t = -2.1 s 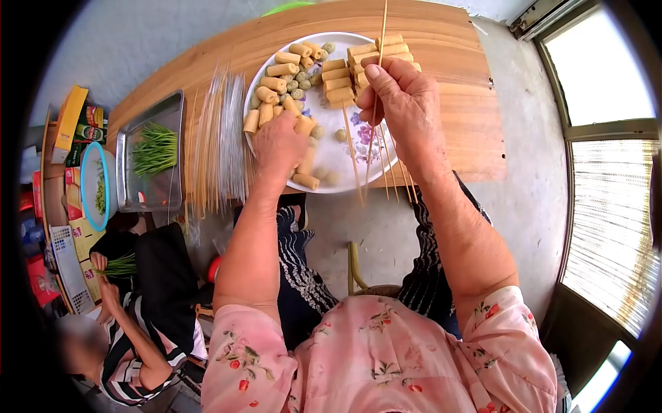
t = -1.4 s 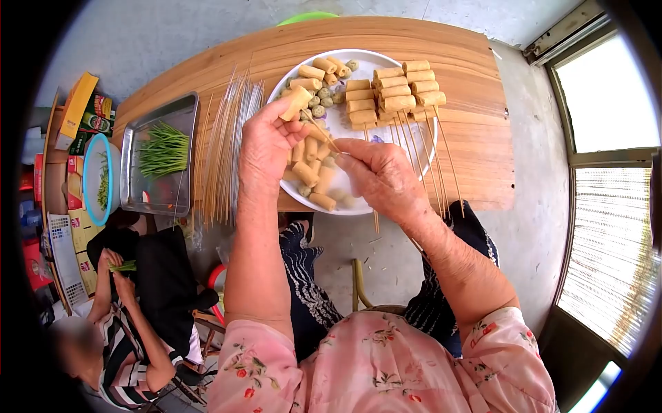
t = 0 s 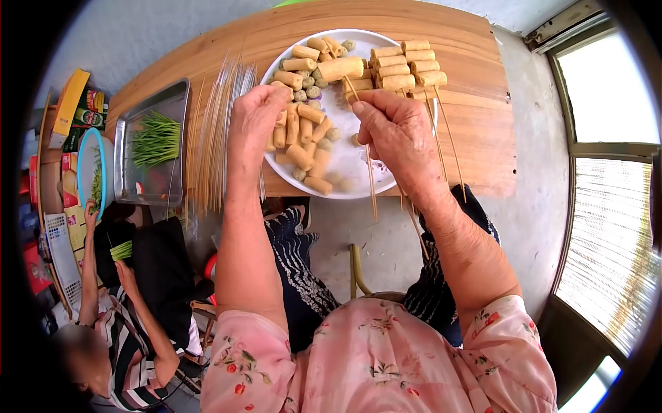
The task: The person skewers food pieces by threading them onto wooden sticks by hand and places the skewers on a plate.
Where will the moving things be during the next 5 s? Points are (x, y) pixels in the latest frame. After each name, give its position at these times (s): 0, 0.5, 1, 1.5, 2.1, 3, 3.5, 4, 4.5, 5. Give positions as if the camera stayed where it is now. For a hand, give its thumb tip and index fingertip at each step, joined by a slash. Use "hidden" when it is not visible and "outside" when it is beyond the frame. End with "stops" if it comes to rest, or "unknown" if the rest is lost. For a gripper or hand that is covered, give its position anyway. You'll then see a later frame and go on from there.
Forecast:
wooden skewer: (383, 160) (385, 158) (373, 143) (370, 140) (388, 144) (389, 142) (386, 147) (385, 143) (391, 139) (380, 149)
yellow food roll: (340, 69) (342, 67) (315, 91) (311, 97) (335, 104) (337, 102) (330, 109) (331, 105) (340, 99) (327, 113)
yellow food roll: hidden hidden (278, 76) (278, 77) (324, 91) (322, 92) (315, 100) (316, 95) (324, 90) (311, 106)
yellow food roll: hidden hidden hidden hidden hidden (283, 88) (274, 80) (304, 87) (312, 81) (298, 98)
yellow food roll: hidden hidden hidden hidden hidden hidden hidden hidden (265, 117) (267, 93)
left hand: (286, 89)/(286, 95) (304, 118)/(311, 107) (270, 75)/(272, 73) (269, 75)/(275, 74) (321, 87)/(325, 85) (270, 92)/(273, 88) (256, 84)/(264, 82) (289, 86)/(296, 83) (254, 111)/(244, 109) (259, 94)/(261, 92)
right hand: (357, 106)/(352, 112) (360, 103)/(353, 109) (348, 119)/(348, 121) (345, 122)/(348, 127) (349, 119)/(353, 124) (353, 116)/(358, 122) (348, 122)/(352, 128) (348, 121)/(351, 126) (355, 114)/(360, 121) (344, 123)/(347, 126)

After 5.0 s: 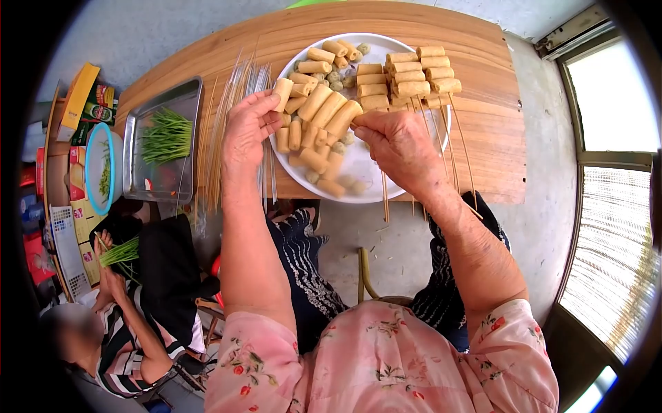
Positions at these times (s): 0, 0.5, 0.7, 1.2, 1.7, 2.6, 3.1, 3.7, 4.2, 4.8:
wooden skewer: (395, 155) (391, 152) (388, 151) (352, 160) (381, 146) stops
yellow food roll: (343, 118) (339, 123) (340, 120) (317, 122) (372, 99) stops
yellow food roll: (328, 109) (325, 112) (325, 110) (306, 110) (369, 87) (373, 83) stops
yellow food roll: (314, 101) (311, 104) (311, 102) (295, 99) (366, 76) (371, 73) stops
yellow food roll: (281, 95) (294, 93) (300, 92) (286, 87) (363, 65) (370, 63) stops
left hand: (274, 96)/(276, 93) (284, 94)/(289, 89) (294, 95)/(299, 91) (277, 88)/(282, 82) (287, 79)/(292, 78) (240, 122)/(238, 120) (223, 161)/(220, 158) (225, 163)/(224, 163) (220, 158)/(221, 162) (328, 155)/(330, 154)
right hand: (360, 128)/(362, 131) (357, 135)/(361, 139) (356, 132)/(361, 137) (360, 167)/(354, 157) (378, 138)/(371, 142) (371, 144)/(371, 128) (352, 155)/(348, 148) (340, 161)/(336, 154) (339, 162)/(335, 157) (362, 125)/(353, 132)

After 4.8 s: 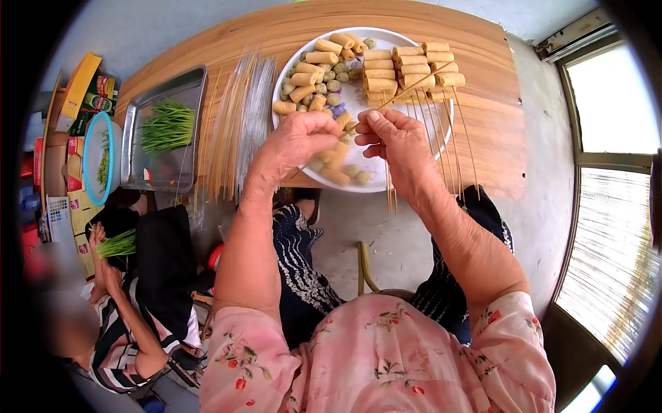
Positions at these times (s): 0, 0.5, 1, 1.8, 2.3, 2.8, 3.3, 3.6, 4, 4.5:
wooden skewer: (385, 104) (404, 91) (375, 124) (366, 130) (366, 133) (378, 137) (377, 126) (381, 127) (426, 109) (491, 104)
yellow food roll: hidden hidden (292, 81) (282, 67) (287, 73) (335, 86) (336, 85) (336, 83) (370, 62) (376, 57)
yellow food roll: hidden hidden hidden hidden hidden hidden (322, 146) (325, 151) (302, 84) (292, 66)
left hand: (336, 140)/(337, 140) (318, 129)/(307, 121) (285, 85)/(290, 81) (272, 71)/(279, 65) (277, 76)/(276, 69) (323, 88)/(321, 77) (310, 141)/(315, 127) (311, 144)/(319, 132) (304, 91)/(302, 81) (297, 74)/(297, 71)
right hand: (371, 112)/(361, 119) (391, 106)/(386, 96) (372, 124)/(364, 119) (368, 133)/(363, 128) (367, 135)/(360, 128) (371, 130)/(366, 130) (373, 126)/(368, 123) (374, 125)/(368, 122) (408, 101)/(405, 95) (492, 69)/(483, 63)

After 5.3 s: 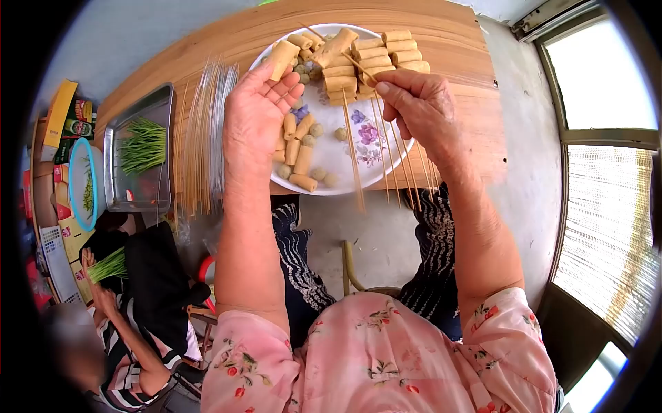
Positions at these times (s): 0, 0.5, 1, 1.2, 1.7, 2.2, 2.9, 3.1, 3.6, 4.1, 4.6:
wooden skewer: (383, 85) (361, 110) (358, 113) (365, 118) (381, 124) (382, 112) (376, 113) (376, 114) (358, 122) (357, 123) (352, 121)
yellow food roll: (335, 47) (308, 84) (306, 88) (306, 85) (322, 86) (327, 73) (319, 75) (319, 82) (306, 100) stops
yellow food roll: (280, 60) (259, 68) (261, 68) (277, 70) (308, 76) (310, 64) (302, 65) (302, 75) (288, 96) stops
yellow food roll: hidden hidden hidden hidden hidden hidden (264, 102) (268, 100) (254, 85) (253, 84) (271, 83)
left hand: (267, 66)/(279, 63) (249, 74)/(259, 73) (250, 72)/(260, 73) (265, 74)/(272, 72) (298, 77)/(304, 78) (251, 101)/(247, 101) (274, 130)/(268, 116) (266, 98)/(265, 89) (246, 83)/(247, 78) (244, 82)/(243, 76) (268, 82)/(264, 71)
right hand: (381, 85)/(371, 87) (360, 112)/(355, 114) (356, 116)/(352, 114) (355, 114)/(350, 113) (356, 110)/(355, 114) (360, 100)/(356, 98) (352, 99)/(348, 98) (357, 104)/(351, 103) (345, 118)/(341, 115) (343, 118)/(340, 116) (336, 116)/(334, 114)

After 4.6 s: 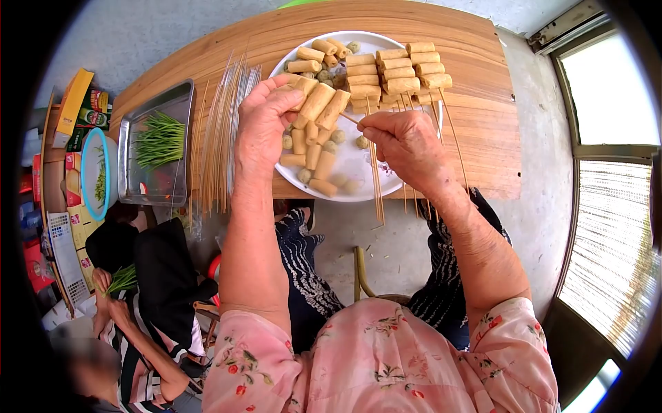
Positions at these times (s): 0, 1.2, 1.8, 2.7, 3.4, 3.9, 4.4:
wooden skewer: (381, 135) (381, 141) (378, 142) (367, 150) (356, 159) (388, 142) (374, 142)
yellow food roll: (332, 109) (328, 115) (327, 117) (321, 120) (315, 116) (372, 84) (370, 88)
yellow food roll: (316, 103) (312, 109) (310, 112) (305, 112) (304, 105) (368, 73) (367, 77)
yellow food roll: (300, 91) (299, 103) (296, 105) (293, 103) (293, 94) (364, 63) (365, 66)
yellow food roll: hidden (264, 104) (273, 93) (281, 95) (284, 84) (362, 53) (365, 56)
left hand: (297, 89)/(292, 76) (255, 99)/(261, 96) (261, 91)/(265, 85) (271, 93)/(272, 82) (266, 82)/(266, 78) (271, 85)/(274, 81) (271, 87)/(275, 83)
right hand: (365, 129)/(363, 127) (366, 134)/(360, 131) (363, 140)/(359, 137) (352, 144)/(346, 145) (359, 178)/(359, 169) (380, 135)/(382, 141) (370, 142)/(368, 155)

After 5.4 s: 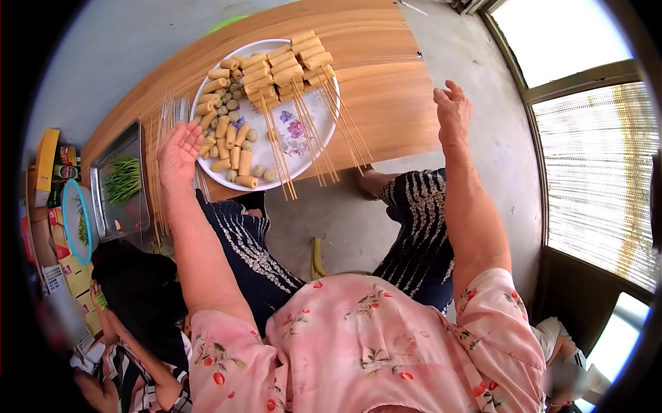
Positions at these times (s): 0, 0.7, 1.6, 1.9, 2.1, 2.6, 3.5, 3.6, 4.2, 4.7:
wooden skewer: hidden hidden hidden hidden hidden hidden (288, 205) (305, 206) (315, 228) (314, 229)
left hand: (180, 125)/(184, 123) (166, 157)/(171, 155) (156, 214)/(159, 215) (173, 222)/(173, 222) (180, 223)/(176, 229) (176, 228)/(177, 229) (239, 259)/(240, 259) (254, 257)/(254, 258) (247, 184)/(245, 175) (248, 179)/(245, 172)
right hand: (436, 90)/(444, 85) (369, 177)/(369, 174) (302, 249)/(302, 244) (304, 242)/(304, 238) (305, 241)/(305, 237) (305, 240)/(306, 236) (282, 204)/(271, 187) (307, 193)/(289, 188) (309, 230)/(303, 219) (311, 236)/(308, 223)

